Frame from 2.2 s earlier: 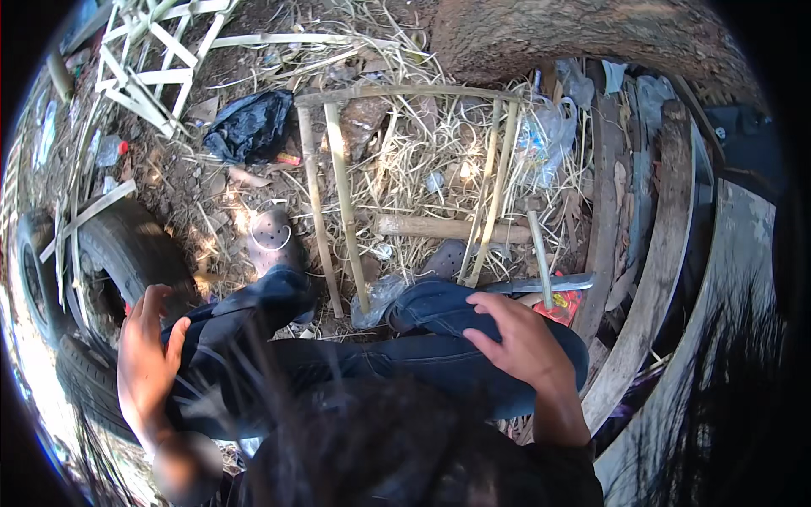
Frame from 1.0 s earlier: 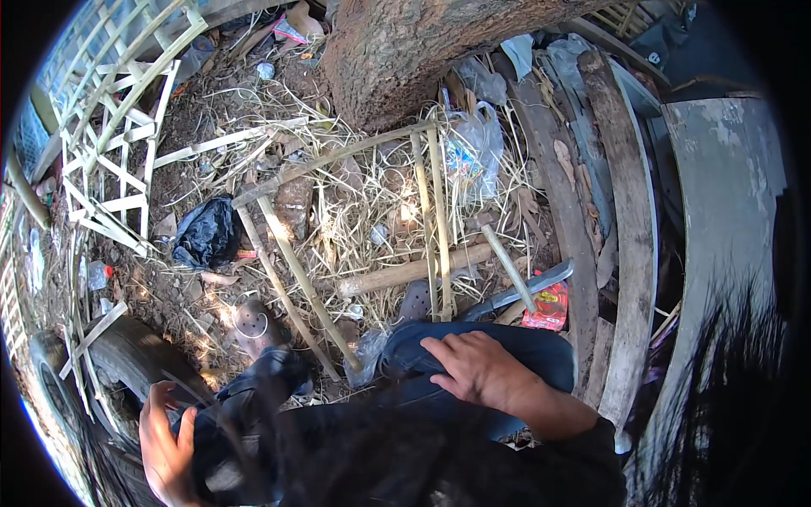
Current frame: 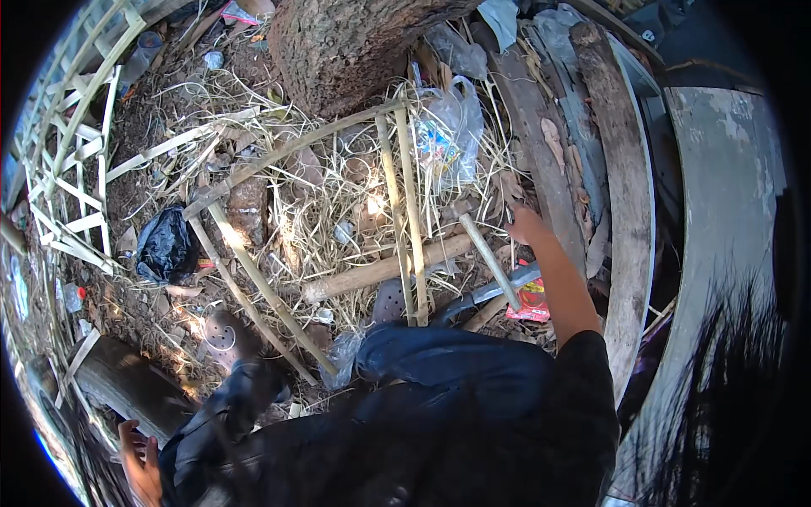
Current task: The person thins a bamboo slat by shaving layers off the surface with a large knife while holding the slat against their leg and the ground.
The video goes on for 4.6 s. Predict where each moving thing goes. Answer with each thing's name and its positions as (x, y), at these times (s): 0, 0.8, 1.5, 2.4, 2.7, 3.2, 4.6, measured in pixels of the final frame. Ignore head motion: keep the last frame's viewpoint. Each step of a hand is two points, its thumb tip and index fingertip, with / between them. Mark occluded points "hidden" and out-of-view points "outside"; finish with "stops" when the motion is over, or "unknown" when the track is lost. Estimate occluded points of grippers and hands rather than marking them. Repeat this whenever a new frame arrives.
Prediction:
pale bamboo slat: hidden hidden hidden hidden (265, 462) (271, 457) (196, 447)
left hand: (149, 443)/(133, 425) (151, 442)/(132, 426) (166, 457)/(139, 438) (137, 443)/(127, 431) (276, 434)/(274, 433) (282, 441)/(268, 439) (291, 438)/(278, 430)
right hand: (511, 225)/(517, 205) (481, 217)/(490, 206) (410, 241)/(412, 220) (375, 196)/(374, 180) (392, 156)/(388, 142) (334, 190)/(326, 173) (380, 246)/(373, 230)

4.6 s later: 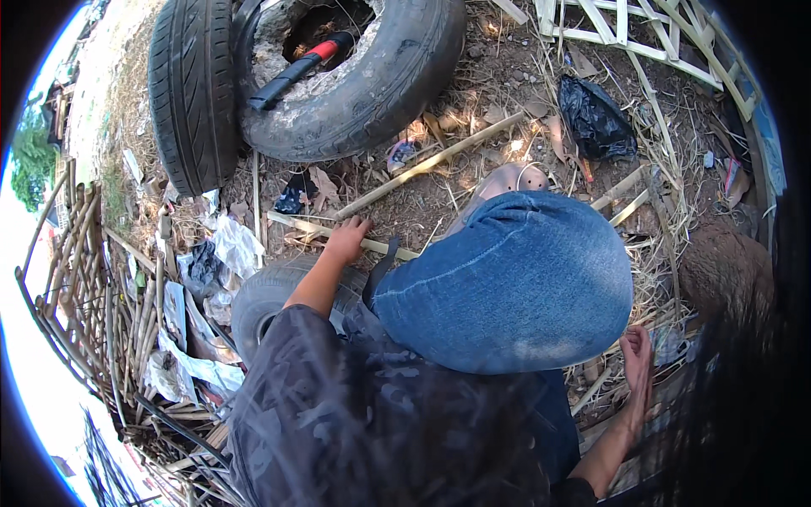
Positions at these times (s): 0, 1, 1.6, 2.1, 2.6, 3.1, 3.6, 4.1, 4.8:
long flat bamboo slat: (361, 242) (449, 124) hidden hidden hidden (716, 356) (727, 422) (745, 367) (700, 421)
left hand: (360, 246)/(366, 229) (386, 169)/(370, 155) (727, 262)/(754, 272) unknown
right hand: (624, 340)/(629, 330) (632, 330)/(640, 312) unknown

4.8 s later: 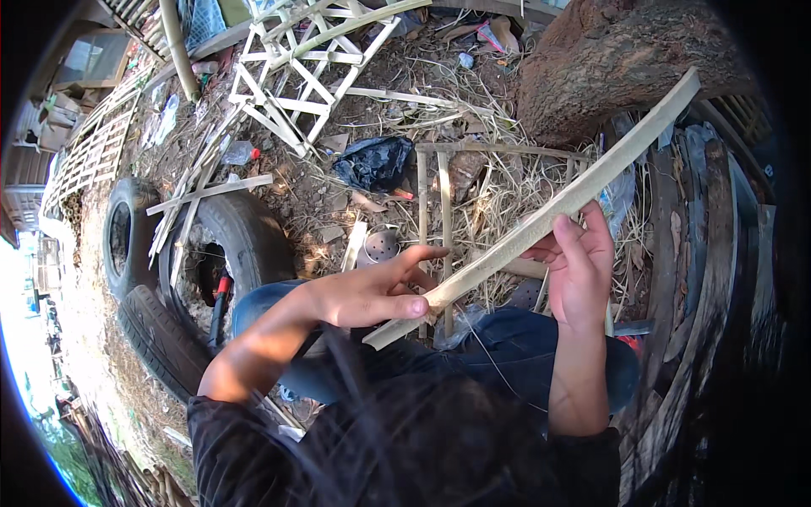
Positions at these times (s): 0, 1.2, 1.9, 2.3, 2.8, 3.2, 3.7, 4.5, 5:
long flat bamboo slat: (545, 222) (441, 117) (349, 59) (463, 103) (501, 121) (505, 105) (548, 152) (528, 171) (517, 191)
large knife with dark handle: (627, 328) (627, 328) (627, 322) (643, 300) (670, 256) (694, 197) (355, 209) (504, 138) (628, 98)
left hand: (433, 308)/(450, 270) (325, 266)/(309, 254) (276, 263)/(272, 250) (405, 277)/(394, 276) (423, 293)/(423, 284) (433, 285)/(433, 279) (456, 310)/(437, 318) (442, 305)/(420, 329) (427, 309)/(416, 321)
right hand: (560, 214)/(554, 193) (576, 361)/(582, 368) (544, 334)/(552, 335) (555, 350)/(566, 350) (609, 372)/(621, 374) (689, 302)/(705, 304) (522, 274)/(543, 259) (612, 223)/(628, 211) (669, 218)/(678, 223)

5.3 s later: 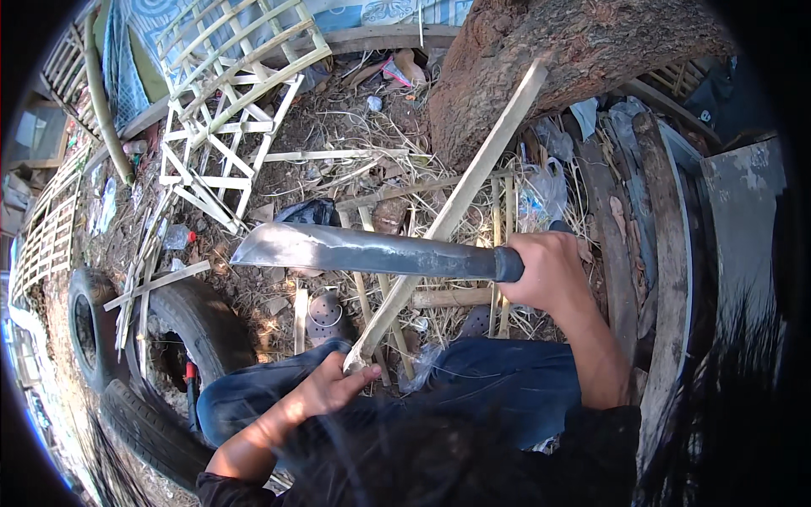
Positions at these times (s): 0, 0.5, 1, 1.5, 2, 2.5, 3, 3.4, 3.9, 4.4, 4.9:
long flat bamboo slat: (450, 215) (469, 238) (465, 229) (442, 230) (428, 221) (453, 245) (429, 233) (442, 223) (430, 207) (425, 303) (416, 369)
large knife with dark handle: (387, 255) (490, 166) (405, 259) (495, 130) (501, 115) (447, 120) (420, 200) (346, 297) (336, 266) (451, 204) (389, 373)
left hand: (379, 372)/(373, 379) (381, 379)/(377, 381) (382, 373)/(372, 381) (367, 372)/(360, 372) (350, 376)/(343, 380) (351, 374)/(351, 373) (358, 374)/(357, 377) (362, 374)/(359, 369) (310, 372)/(305, 378) (335, 471)/(320, 480) (357, 486)/(346, 482)
right hand: (509, 267)/(520, 255) (583, 228)/(595, 213) (527, 254)/(539, 241) (558, 219)/(573, 217) (570, 213)/(584, 211) (551, 203)/(566, 197) (544, 229)/(554, 216) (464, 286)/(471, 266) (472, 267)/(478, 225) (613, 306)/(634, 294) (549, 428)/(567, 414)

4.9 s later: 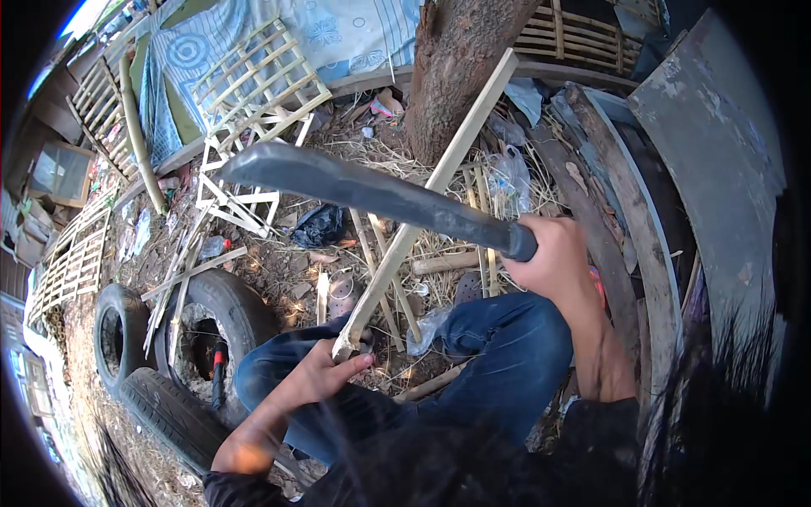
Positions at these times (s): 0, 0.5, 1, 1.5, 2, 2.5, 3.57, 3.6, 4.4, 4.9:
long flat bamboo slat: (411, 231) (465, 207) (432, 236) (422, 274) (441, 188) (418, 172) (404, 179) (403, 180) (415, 209) (419, 248)
large knife with dark handle: (387, 196) (410, 230) (419, 210) (523, 127) (378, 194) (352, 236) (351, 233) (357, 216) (379, 183) (429, 156)
left hand: (371, 361)/(362, 368) (397, 329)/(382, 349) (365, 317)/(355, 332) (322, 384)/(319, 393) (378, 313)/(364, 327) (397, 295)/(378, 314) (373, 301)/(366, 330) (373, 301)/(366, 330) (392, 314)/(377, 331) (358, 357)/(339, 378)
right hand: (514, 249)/(523, 235) (511, 236)/(516, 218) (511, 210)/(516, 189) (528, 164)/(537, 164) (471, 206)/(475, 197) (447, 226)/(452, 216) (441, 222)/(445, 208) (447, 215)/(451, 201) (471, 205)/(474, 190) (504, 195)/(511, 185)

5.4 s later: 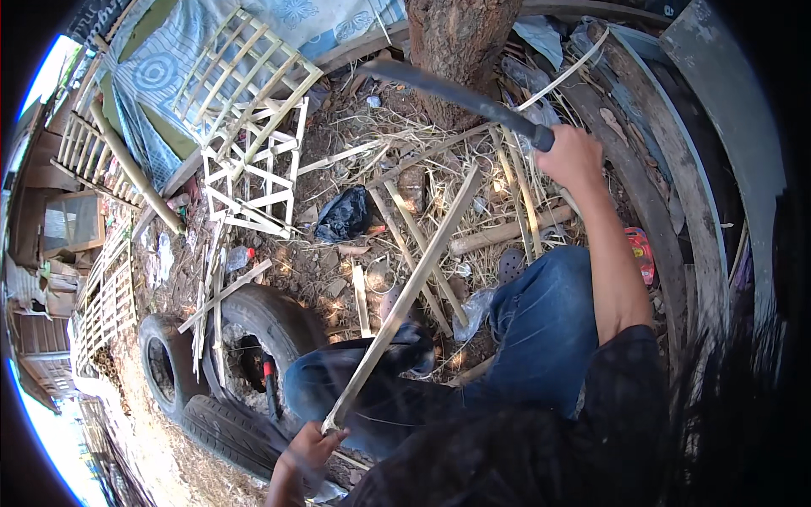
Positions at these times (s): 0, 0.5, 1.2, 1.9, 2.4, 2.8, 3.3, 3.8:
long flat bamboo slat: (409, 293) (356, 273) (415, 245) (452, 250) (441, 249) (419, 246) (419, 234) (430, 248)
large knife with dark handle: (463, 96) (409, 121) (389, 214) (451, 83) (434, 129) (416, 121) (383, 269) (467, 60)
left hand: (345, 433)/(336, 448) (340, 412)/(335, 434) (398, 406)/(391, 427) (400, 407)/(386, 402) (398, 396)/(383, 394) (395, 395)/(380, 392) (398, 398)/(379, 395) (402, 394)/(381, 385)
right hand: (546, 155)/(552, 147) (517, 176)/(524, 170) (504, 214)/(512, 198) (548, 166)/(556, 160) (537, 150)/(544, 138) (518, 166)/(526, 153) (493, 206)/(497, 191) (545, 154)/(551, 153)

